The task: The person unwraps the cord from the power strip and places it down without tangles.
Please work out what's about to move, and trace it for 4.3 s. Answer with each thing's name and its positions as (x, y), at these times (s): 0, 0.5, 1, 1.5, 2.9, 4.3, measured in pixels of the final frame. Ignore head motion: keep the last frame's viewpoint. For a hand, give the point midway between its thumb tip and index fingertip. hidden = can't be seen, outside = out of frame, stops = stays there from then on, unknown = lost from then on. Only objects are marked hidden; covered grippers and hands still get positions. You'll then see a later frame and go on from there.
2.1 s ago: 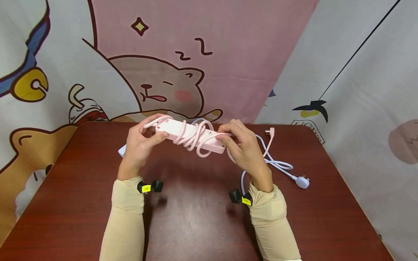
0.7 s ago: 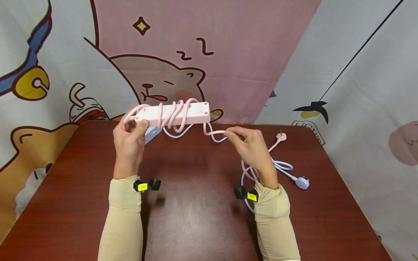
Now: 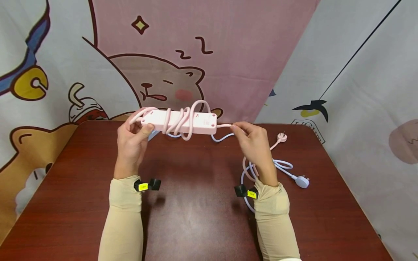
pink power strip with cord: (179, 122) (183, 126) (182, 125) (176, 118) (188, 125) (176, 116)
left hand: (155, 115) (159, 118) (160, 119) (155, 114) (165, 119) (153, 113)
right hand: (236, 127) (242, 121) (244, 120) (241, 123) (225, 128) (222, 134)

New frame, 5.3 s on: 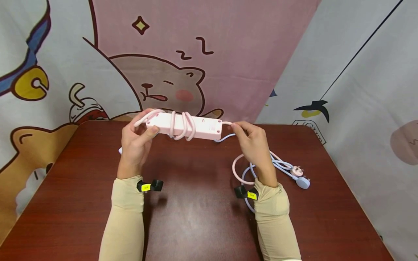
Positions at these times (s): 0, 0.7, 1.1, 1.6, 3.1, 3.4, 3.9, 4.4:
pink power strip with cord: (184, 126) (190, 134) (188, 130) (182, 120) (172, 114) (174, 114) (176, 118) (182, 124)
left hand: (161, 117) (169, 124) (168, 121) (161, 117) (149, 112) (151, 112) (154, 114) (160, 118)
right hand: (236, 126) (247, 119) (246, 120) (242, 126) (236, 144) (237, 141) (241, 132) (245, 127)

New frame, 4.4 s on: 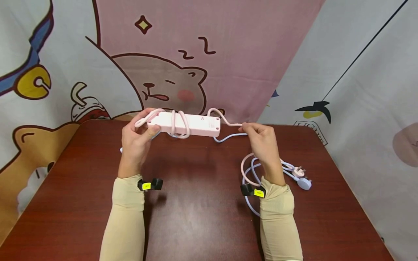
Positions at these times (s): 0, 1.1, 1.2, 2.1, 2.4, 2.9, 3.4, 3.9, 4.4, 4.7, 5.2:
pink power strip with cord: (184, 124) (181, 122) (180, 121) (192, 133) (193, 136) (189, 134) (179, 120) (188, 128) (185, 124) (183, 122) (177, 116)
left hand: (162, 118) (162, 117) (161, 116) (175, 124) (178, 127) (174, 125) (158, 115) (169, 120) (166, 118) (164, 116) (156, 112)
right hand: (247, 127) (252, 124) (249, 127) (221, 125) (212, 134) (220, 134) (224, 136) (220, 130) (221, 138) (219, 141) (218, 140)

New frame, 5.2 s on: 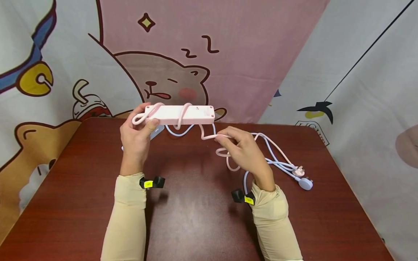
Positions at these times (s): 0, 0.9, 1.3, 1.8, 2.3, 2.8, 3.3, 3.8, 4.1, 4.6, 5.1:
pink power strip with cord: (180, 115) (182, 118) (187, 124) (189, 128) (189, 128) (186, 125) (184, 120) (182, 116) (178, 113) (176, 111) (180, 114)
left hand: (159, 111) (160, 112) (166, 116) (169, 119) (171, 120) (167, 117) (165, 115) (163, 112) (158, 111) stops
right hand: (220, 140) (228, 132) (236, 126) (244, 121) (246, 120) (244, 123) (241, 129) (237, 136) (233, 141) (233, 142) (236, 138)

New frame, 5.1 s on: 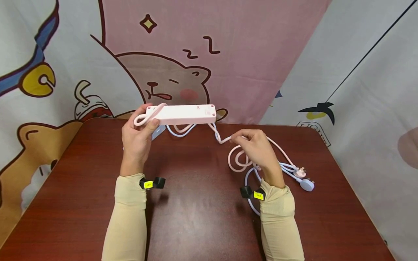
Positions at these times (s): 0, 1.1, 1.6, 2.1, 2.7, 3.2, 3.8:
pink power strip with cord: (181, 115) (191, 132) (185, 126) (169, 109) (162, 107) (169, 121) (177, 127)
left hand: (160, 111) (172, 121) (168, 118) (154, 113) (150, 113) (160, 122) (170, 132)
right hand: (237, 139) (256, 121) (261, 118) (252, 127) (240, 141) (225, 160) (221, 163)

